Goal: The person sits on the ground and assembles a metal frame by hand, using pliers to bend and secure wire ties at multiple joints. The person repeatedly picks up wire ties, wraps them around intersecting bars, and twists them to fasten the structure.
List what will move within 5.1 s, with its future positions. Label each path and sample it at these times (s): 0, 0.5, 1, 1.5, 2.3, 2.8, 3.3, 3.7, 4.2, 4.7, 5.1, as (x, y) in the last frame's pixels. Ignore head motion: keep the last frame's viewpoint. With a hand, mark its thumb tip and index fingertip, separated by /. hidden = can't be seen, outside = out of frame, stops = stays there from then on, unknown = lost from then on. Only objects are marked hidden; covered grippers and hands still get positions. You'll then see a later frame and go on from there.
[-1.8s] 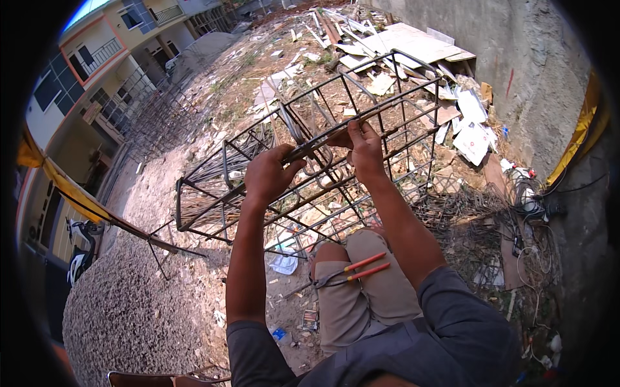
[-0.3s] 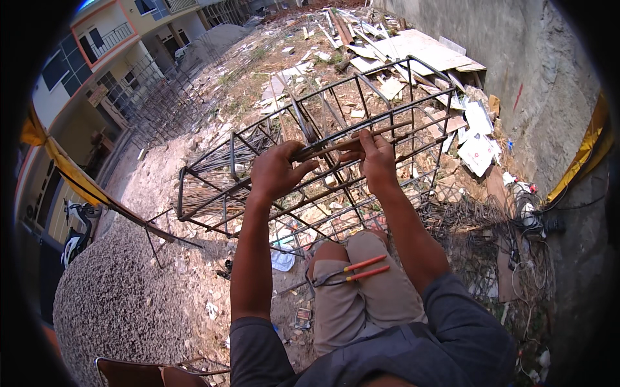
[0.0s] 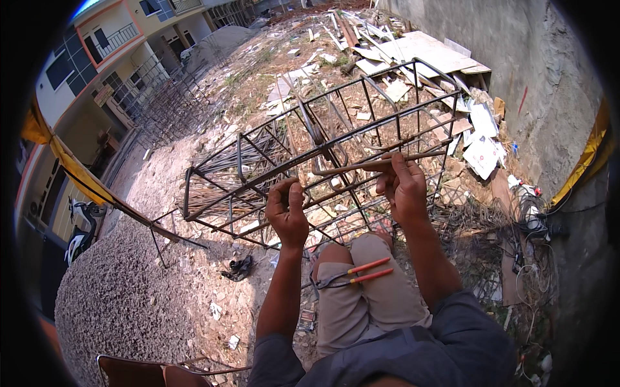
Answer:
bent steel rebar rod: (325, 172) (389, 243) (435, 296) (461, 292) (470, 261) (431, 206) (378, 204) (359, 177) (355, 134) (365, 134) (365, 162)
left hand: (296, 185)/(295, 179) (315, 178)/(332, 174) (352, 207)/(360, 203) (355, 194)/(363, 192) (474, 260)/(476, 260) (409, 181)/(413, 172) (372, 170)/(389, 172) (352, 177)/(368, 179) (362, 145)/(345, 120) (369, 145)/(348, 126) (367, 169)/(344, 137)
right hand: (400, 153)/(386, 159) (511, 228)/(496, 230) (570, 287)/(562, 293) unknown

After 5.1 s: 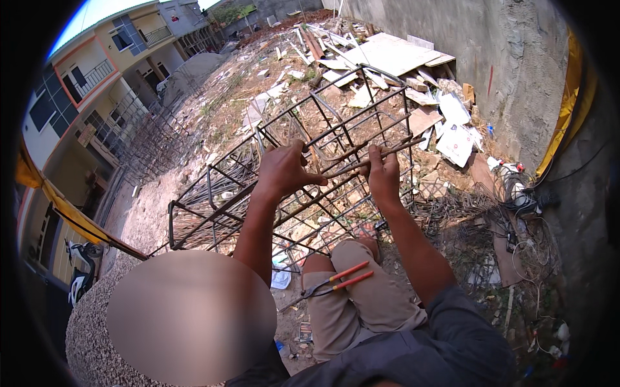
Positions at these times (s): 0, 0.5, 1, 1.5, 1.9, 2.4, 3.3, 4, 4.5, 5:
bent steel rebar rod: (325, 174) (321, 168) (318, 153) (321, 143) (323, 140) (324, 139) (324, 138) (328, 135) (326, 135) (331, 137)
left hand: (326, 180)/(302, 154) (327, 184)/(302, 148) (331, 169)/(307, 143) (324, 152)/(314, 146) (325, 145)/(316, 140) (328, 147)/(317, 143) (329, 143)/(316, 142) (332, 136)/(319, 143) (333, 138)/(322, 139) (337, 138)/(325, 139)
right hand: (374, 145)/(369, 154) (380, 165)/(372, 174) (366, 129)/(364, 134) (362, 107)/(357, 118) (369, 106)/(362, 119) (372, 111)/(360, 121) (363, 102)/(346, 119) (386, 104)/(364, 106) (387, 103)/(359, 109) (393, 103)/(367, 107)

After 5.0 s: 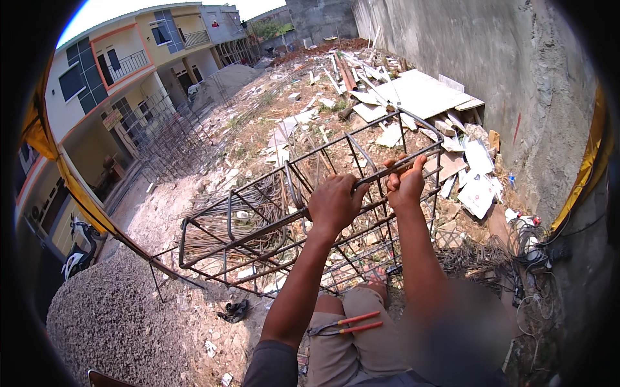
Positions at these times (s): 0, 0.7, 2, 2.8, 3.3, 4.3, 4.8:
bent steel rebar rod: (358, 184) (353, 182) (369, 172) (371, 172) (365, 179) (364, 169) (345, 181)
left hand: (365, 187)/(352, 186) (352, 192)/(348, 177) (373, 180)/(361, 174) (378, 178)/(362, 173) (414, 157)/(408, 146) (423, 151)/(416, 146) (426, 152)/(418, 151)
right hand: (424, 155)/(398, 156) (421, 151)/(402, 154) (422, 149)/(403, 149) (424, 148)/(402, 149) (420, 148)/(403, 154) (428, 155)/(423, 154) (430, 148)/(427, 144)

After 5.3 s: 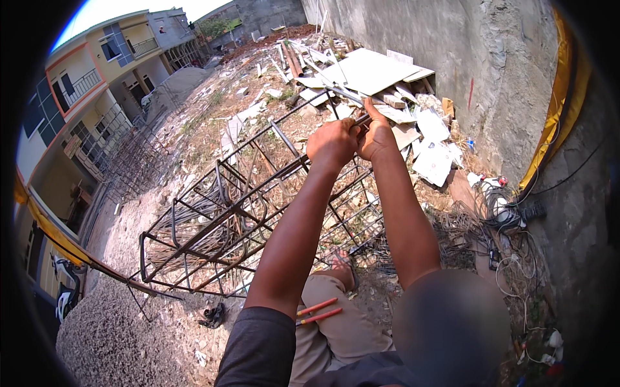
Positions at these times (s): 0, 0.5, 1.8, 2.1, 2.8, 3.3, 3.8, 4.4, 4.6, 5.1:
bent steel rebar rod: (298, 158) (297, 158) (281, 175) (276, 171) stops
orange-handled pliers: (306, 316) (306, 316) (306, 316) (306, 316) (345, 255) (389, 160) (392, 160) (389, 163) (386, 171) (395, 161)
thin tie wire: (358, 134) (358, 131) (367, 131) (366, 261) (377, 275) (427, 254) (431, 254) (432, 253) hidden hidden
right hand: (368, 96)/(361, 109) (360, 103)/(359, 110) (367, 125)/(365, 127) (340, 239)/(342, 239) (345, 265)/(350, 260) (388, 175)/(390, 164) (392, 175)/(391, 154) (383, 174)/(387, 169) (388, 177)/(372, 187) (402, 173)/(409, 159)

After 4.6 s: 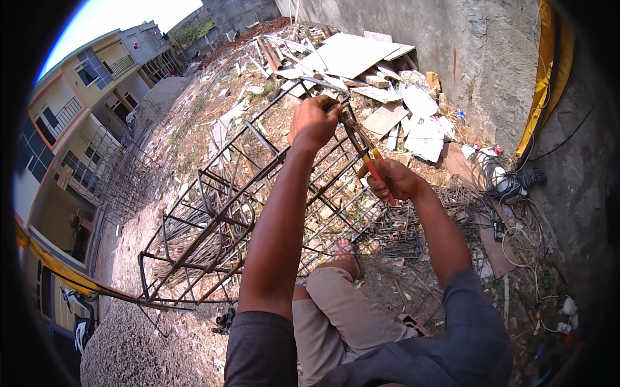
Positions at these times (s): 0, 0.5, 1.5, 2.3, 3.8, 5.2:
bent steel rebar rod: (262, 172) (255, 174) (256, 174) (253, 178) (247, 183) (239, 189)
orange-handled pliers: (369, 158) (380, 145) (377, 145) (383, 147) (368, 163) (335, 322)
left hand: (336, 109)/(332, 107) (341, 107)/(336, 103) (312, 136)/(303, 136) (312, 137)/(302, 139) (311, 138)/(303, 143) (288, 220)/(290, 214)
right hand: (375, 162)/(360, 174) (389, 156)/(394, 141) (381, 155)/(391, 152) (391, 154)/(398, 142) (391, 161)/(363, 176) (350, 330)/(339, 306)

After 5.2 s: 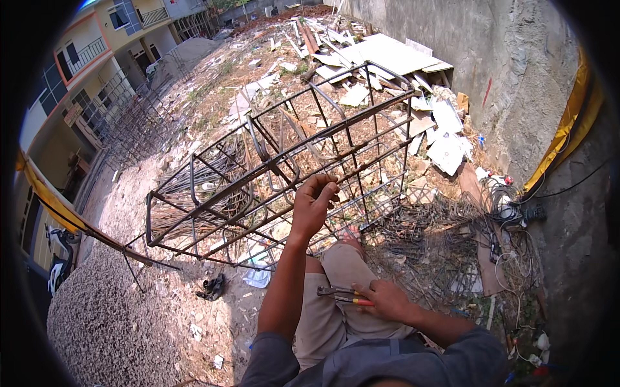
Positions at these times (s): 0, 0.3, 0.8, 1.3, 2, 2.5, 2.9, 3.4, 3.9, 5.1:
thin tie wire: (335, 193) (347, 206) (331, 156) (326, 139) (332, 144) (325, 137) (324, 139) (329, 139) (327, 139) (330, 149)
left hand: (332, 184)/(333, 181) (340, 183)/(340, 177) (323, 150)/(319, 146) (321, 125)/(319, 124) (326, 145)/(331, 137) (322, 133)/(315, 119) (327, 136)/(322, 135) (329, 135)/(323, 135) (321, 122)/(313, 122) (318, 143)/(327, 127)
right hand: (359, 310)/(353, 284) (364, 263)/(366, 241) (346, 159)/(340, 157) (328, 144)/(326, 139) (337, 134)/(332, 137) (328, 140)/(326, 142) (323, 141)/(328, 144) (324, 138)/(330, 147) (336, 141)/(332, 136) (340, 159)/(347, 155)

